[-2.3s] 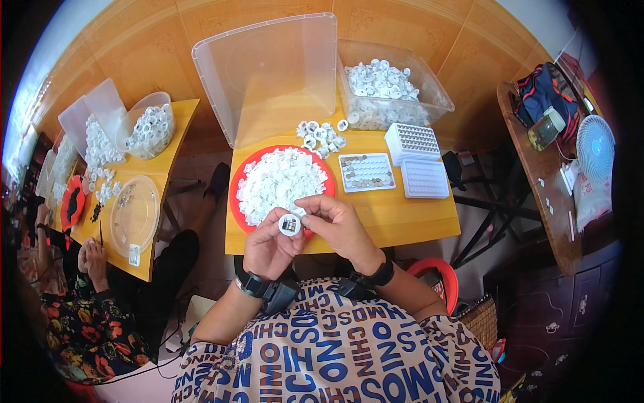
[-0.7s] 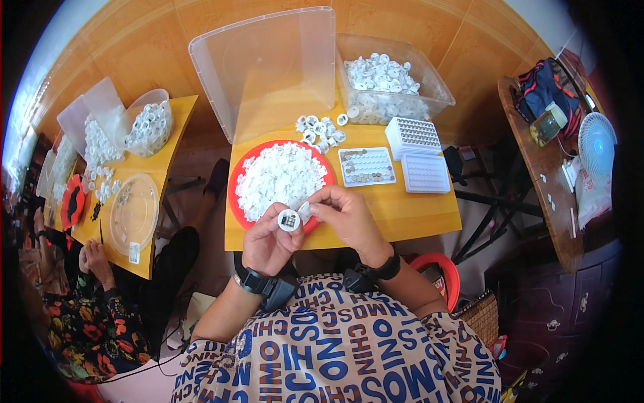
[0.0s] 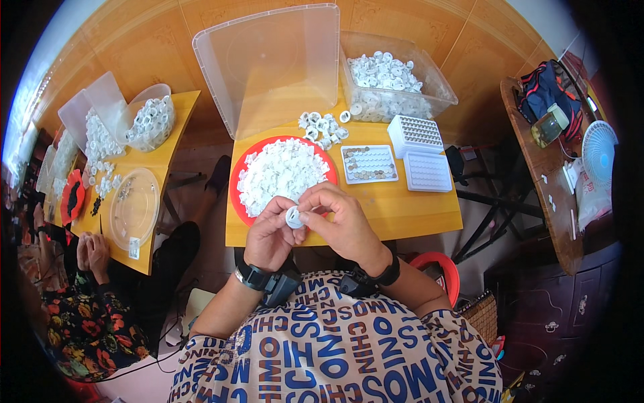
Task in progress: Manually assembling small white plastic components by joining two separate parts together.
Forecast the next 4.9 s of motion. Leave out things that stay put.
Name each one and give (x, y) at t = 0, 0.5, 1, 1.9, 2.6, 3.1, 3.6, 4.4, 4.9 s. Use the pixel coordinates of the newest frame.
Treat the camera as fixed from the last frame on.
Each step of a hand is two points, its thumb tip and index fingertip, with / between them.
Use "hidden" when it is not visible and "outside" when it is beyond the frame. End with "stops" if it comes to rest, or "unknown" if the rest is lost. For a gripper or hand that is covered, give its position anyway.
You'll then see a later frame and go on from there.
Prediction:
round white plastic housing: (294, 219) (294, 217) (298, 214) (298, 213) (301, 217) (300, 217) (397, 91) hidden hidden
round white plastic housing: (345, 116) (345, 116) (345, 116) (345, 116) (345, 116) (345, 116) (345, 116) (344, 119) (333, 142)
left hand: (282, 211)/(290, 207) (285, 211)/(292, 208) (284, 208)/(294, 204) (293, 219)/(298, 207) (300, 232)/(305, 205) (295, 230)/(302, 206) (283, 220)/(288, 201) (275, 220)/(283, 205) (276, 219)/(286, 204)
right hand: (303, 216)/(305, 210) (302, 215)/(306, 213) (305, 214)/(310, 207) (306, 211)/(310, 208) (302, 207)/(309, 210) (297, 207)/(308, 211) (397, 77)/(396, 75) (349, 124)/(345, 119) (346, 125)/(345, 124)

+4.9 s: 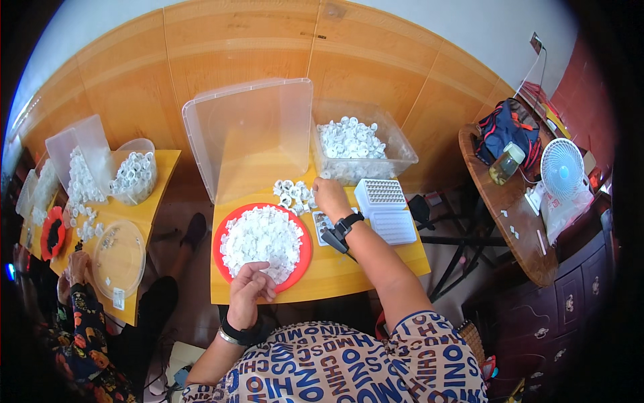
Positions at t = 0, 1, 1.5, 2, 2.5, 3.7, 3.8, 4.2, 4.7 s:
round white plastic housing: (306, 208) (281, 276) (279, 276) (276, 276) (266, 274) (278, 279) (279, 280) (277, 279) (271, 278)
left hand: (259, 280)/(267, 266) (268, 270)/(277, 268) (265, 270)/(274, 268) (261, 270)/(272, 266) (251, 268)/(263, 268) (268, 271)/(274, 272) (270, 272)/(276, 273) (266, 272)/(274, 274) (258, 271)/(266, 273)
right hand: (317, 189)/(316, 188) (285, 269)/(280, 266) (280, 270)/(276, 264) (282, 264)/(279, 257) (337, 211)/(337, 211) (285, 277)/(284, 275) (285, 276)/(285, 274) (286, 270)/(288, 270) (327, 226)/(327, 226)

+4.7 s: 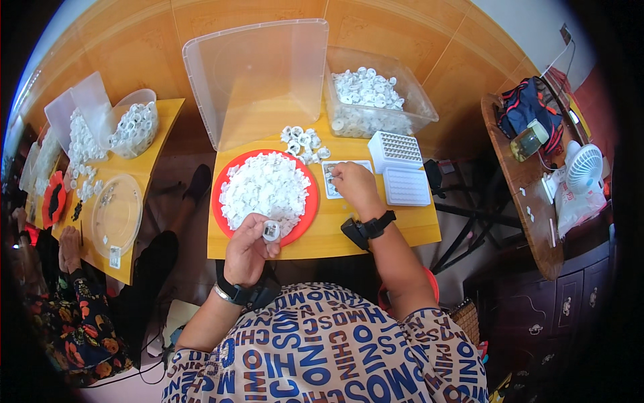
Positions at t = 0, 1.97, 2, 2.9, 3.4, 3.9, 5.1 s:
round white plastic housing: (271, 231) (280, 238) (280, 238) (284, 235) (279, 232) (280, 232) (272, 234)
left hand: (257, 222)/(267, 225) (272, 226)/(275, 231) (272, 226)/(275, 231) (274, 227)/(282, 230) (267, 222)/(278, 226) (270, 223)/(277, 227) (263, 221)/(268, 227)
right hand: (337, 179)/(337, 178) (289, 234)/(289, 233) (288, 235)/(289, 233) (285, 233)/(291, 229) (284, 226)/(285, 224) (280, 230)/(280, 221) (273, 229)/(273, 227)

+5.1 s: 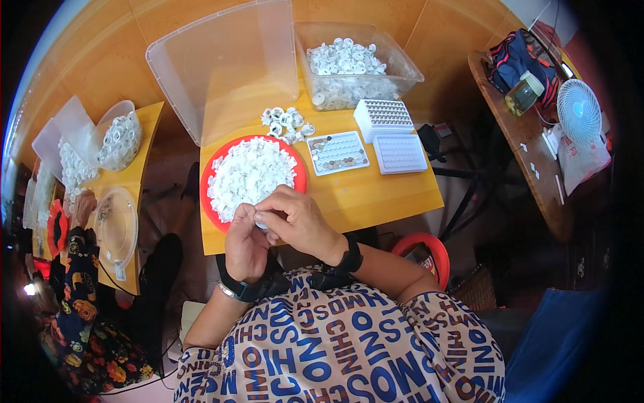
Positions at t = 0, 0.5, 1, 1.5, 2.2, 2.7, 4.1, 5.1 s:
small white plastic cover: hidden hidden hidden hidden hidden hidden (283, 166) (266, 205)
left hand: (251, 209)/(257, 214) (252, 208)/(260, 214) (250, 204)/(261, 211) (256, 208)/(264, 213) (250, 208)/(259, 212) (237, 209)/(247, 210) (242, 210)/(250, 210) (249, 219)/(263, 217)
right hand: (262, 216)/(262, 214) (265, 212)/(264, 211) (265, 207)/(266, 208) (267, 209)/(268, 209) (268, 208)/(266, 205) (285, 172)/(284, 166) (285, 168)/(283, 163) (273, 206)/(268, 200)

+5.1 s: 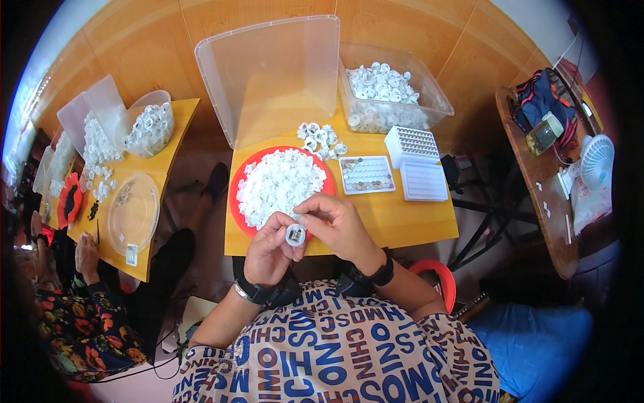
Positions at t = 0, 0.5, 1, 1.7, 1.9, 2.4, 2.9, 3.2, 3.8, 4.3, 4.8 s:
small white plastic cover: (297, 216) (296, 221) (302, 224) (299, 225) (299, 227) (297, 227) (296, 228) (296, 230) (296, 230) (294, 230) (301, 225)
left hand: (279, 226)/(292, 226) (278, 227)/(289, 227) (279, 228)/(292, 226) (281, 230)/(293, 226) (281, 229)/(293, 225) (277, 226)/(288, 223) (279, 225)/(289, 223) (280, 226)/(289, 223) (280, 225)/(289, 223) (281, 228)/(287, 223) (293, 228)/(301, 223)
right hand: (303, 217)/(299, 210) (303, 225)/(298, 215) (308, 221)/(304, 215) (307, 224)/(304, 218) (308, 226)/(305, 222) (306, 226)/(302, 222) (302, 228)/(304, 225) (303, 228)/(305, 226) (303, 230)/(303, 227) (299, 232)/(301, 224) (307, 226)/(311, 221)

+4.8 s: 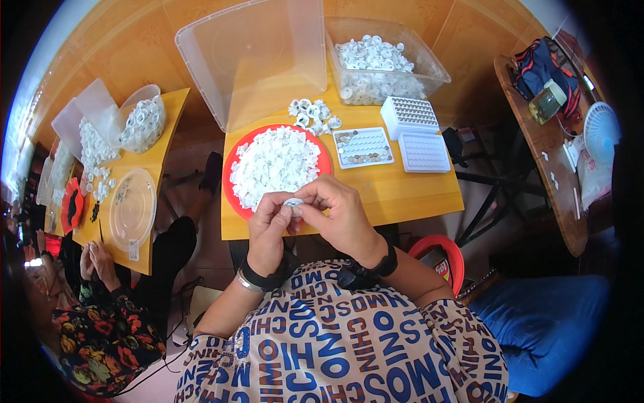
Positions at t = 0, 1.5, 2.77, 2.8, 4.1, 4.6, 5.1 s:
round white plastic housing: hidden hidden (312, 127) (308, 133) (290, 206) stops
left hand: (286, 207)/(295, 201) (287, 211)/(288, 196) (274, 206)/(283, 198) (274, 204)/(283, 196) (272, 198)/(289, 193) (276, 201)/(283, 192) (278, 200)/(288, 194)
right hand: (300, 203)/(304, 198) (304, 179)/(307, 183) (316, 131)/(315, 121) (313, 137)/(312, 125) (294, 215)/(290, 195) (295, 211)/(293, 192) (297, 215)/(284, 193)

